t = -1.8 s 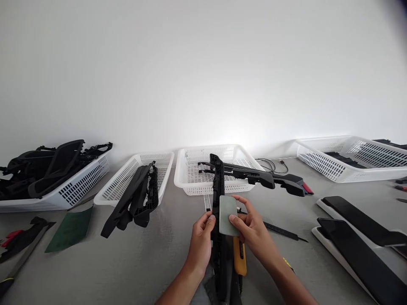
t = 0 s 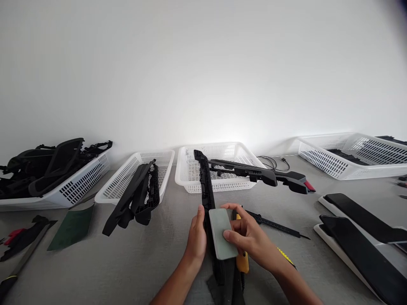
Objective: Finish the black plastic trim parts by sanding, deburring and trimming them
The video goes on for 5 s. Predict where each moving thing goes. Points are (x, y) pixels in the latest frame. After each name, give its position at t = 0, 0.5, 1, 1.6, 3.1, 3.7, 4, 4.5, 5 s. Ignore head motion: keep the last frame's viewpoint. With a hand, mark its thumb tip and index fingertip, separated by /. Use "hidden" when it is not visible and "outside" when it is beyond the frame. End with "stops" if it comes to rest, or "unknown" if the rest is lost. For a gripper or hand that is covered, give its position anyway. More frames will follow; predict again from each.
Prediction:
long black plastic trim part: (208, 208) (206, 213) (207, 203) (208, 205) (208, 204) (212, 202) (213, 201) (218, 202) (217, 209)
grey-green and white sanding block: (223, 234) (225, 262) (221, 233) (219, 246) (218, 230) (228, 222) (228, 223) (235, 212) (233, 213)
left hand: (201, 203)/(214, 216) (196, 202)/(208, 215) (200, 205)/(215, 221) (201, 205)/(212, 226) (200, 208)/(210, 222) (215, 209)/(218, 225) (218, 211)/(219, 225) (233, 220)/(236, 229) (228, 221)/(219, 204)
right hand: (221, 229)/(221, 212) (221, 256)/(220, 232) (221, 226)/(224, 217) (217, 235)/(219, 220) (215, 235)/(214, 225) (224, 223)/(227, 218) (225, 226)/(227, 219) (230, 213)/(231, 208) (231, 216)/(229, 209)

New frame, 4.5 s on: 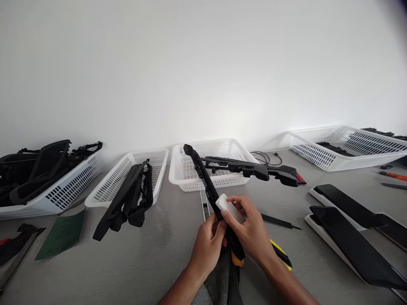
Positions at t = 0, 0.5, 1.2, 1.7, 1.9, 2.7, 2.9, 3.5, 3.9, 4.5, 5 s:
long black plastic trim part: (213, 200) (212, 207) (213, 218) (212, 224) (210, 225) (214, 237) (214, 235) (215, 247) (216, 243) (218, 244) (218, 247)
grey-green and white sanding block: (229, 208) (228, 210) (222, 213) (221, 212) (221, 213) (220, 214) (222, 209) (218, 220) (223, 213) (227, 209) (227, 207)
left hand: (227, 217)/(231, 225) (222, 218)/(214, 202) (221, 220)/(220, 205) (210, 210)/(215, 205) (204, 206)/(208, 203) (214, 215)/(218, 206) (207, 207)/(219, 217) (201, 207)/(211, 212) (203, 209)/(212, 213) (206, 212)/(211, 207) (209, 211)/(213, 215)
right hand: (225, 210)/(225, 205) (225, 212)/(224, 206) (223, 215)/(218, 207) (222, 219)/(215, 205) (220, 221)/(213, 207) (221, 220)/(213, 207) (221, 217)/(215, 203) (219, 228)/(210, 215) (224, 222)/(214, 209) (227, 216)/(219, 204) (228, 213)/(220, 201)

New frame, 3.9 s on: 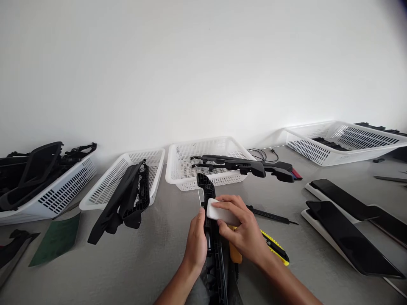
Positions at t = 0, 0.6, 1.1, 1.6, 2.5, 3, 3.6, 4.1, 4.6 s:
long black plastic trim part: (214, 241) (216, 242) (216, 245) (216, 245) (226, 252) (223, 253) (212, 248) (222, 254) (227, 266)
grey-green and white sanding block: (220, 212) (224, 207) (224, 205) (228, 204) (227, 201) (222, 207) (226, 205) (232, 207) (223, 215)
left hand: (201, 208)/(210, 211) (203, 211)/(209, 206) (206, 210)/(211, 214) (209, 205)/(214, 214) (225, 221)/(222, 205) (220, 217)/(221, 204) (210, 209)/(209, 200) (227, 220)/(229, 210) (234, 228)/(239, 234)
right hand: (221, 220)/(211, 208) (224, 214)/(216, 203) (225, 212)/(217, 199) (227, 208)/(223, 197) (226, 208)/(222, 196) (223, 213)/(218, 201) (226, 211)/(221, 200) (241, 194)/(237, 188) (222, 206)/(217, 213)

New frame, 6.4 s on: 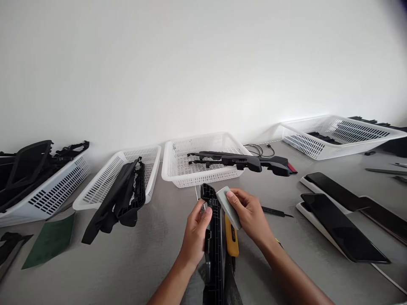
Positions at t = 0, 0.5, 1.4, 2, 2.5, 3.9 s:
long black plastic trim part: (214, 244) (216, 246) (202, 241) (215, 244) (211, 245) (198, 223)
grey-green and white sanding block: (229, 208) (222, 217) (214, 237) (220, 221) (216, 228) (214, 240)
left hand: (212, 205)/(216, 196) (206, 203)/(209, 209) (184, 199)/(200, 197) (200, 204)/(215, 210) (198, 202)/(213, 215) (181, 198)/(201, 197)
right hand: (226, 192)/(221, 197) (218, 198)/(219, 209) (206, 220)/(211, 229) (216, 204)/(219, 204) (211, 210)/(213, 210) (205, 226)/(209, 222)

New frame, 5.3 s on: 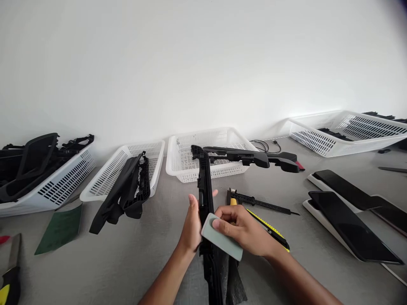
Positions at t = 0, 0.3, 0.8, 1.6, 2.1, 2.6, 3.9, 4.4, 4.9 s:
long black plastic trim part: (207, 212) (214, 199) (208, 199) (188, 196) (188, 192) (180, 189) (143, 240) (205, 243) (212, 243)
grey-green and white sanding block: (221, 237) (224, 217) (221, 225) (224, 236) (221, 247) (219, 250) (217, 219) (217, 219) hidden
yellow rotary tool: (234, 206) (234, 206) (234, 206) (234, 206) (234, 206) (234, 206) (234, 229) (250, 219) (239, 235)
left hand: (192, 192)/(214, 194) (202, 196)/(218, 206) (199, 196)/(215, 201) (185, 189)/(193, 186) (188, 190)/(195, 188) (176, 187)/(185, 184) (192, 193)/(191, 188) (205, 205)/(209, 196) (216, 210)/(219, 192)
right hand: (211, 222)/(218, 233) (219, 202)/(221, 212) (214, 212)/(220, 213) (208, 224)/(216, 220) (203, 244)/(216, 231) (206, 253)/(219, 238) (226, 221)/(228, 201) (248, 207)/(239, 199) (239, 222)/(228, 206)

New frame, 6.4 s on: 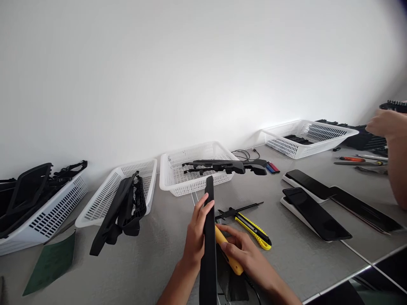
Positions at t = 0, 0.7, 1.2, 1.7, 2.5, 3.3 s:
long black plastic trim part: (209, 246) (204, 243) (217, 237) (206, 222) (180, 198) (196, 205)
yellow rotary tool: (228, 250) (221, 251) (232, 236) (231, 230) (231, 235) (222, 241)
left hand: (213, 224)/(214, 202) (193, 209)/(195, 192) (202, 208)/(198, 195) (200, 205)/(198, 197) (184, 200)/(179, 196) (195, 204)/(192, 196)
right hand: (218, 243)/(210, 230) (221, 264)/(207, 237) (220, 243)/(219, 223) (222, 235)/(219, 218) (228, 242)/(220, 226) (217, 250)/(211, 240)

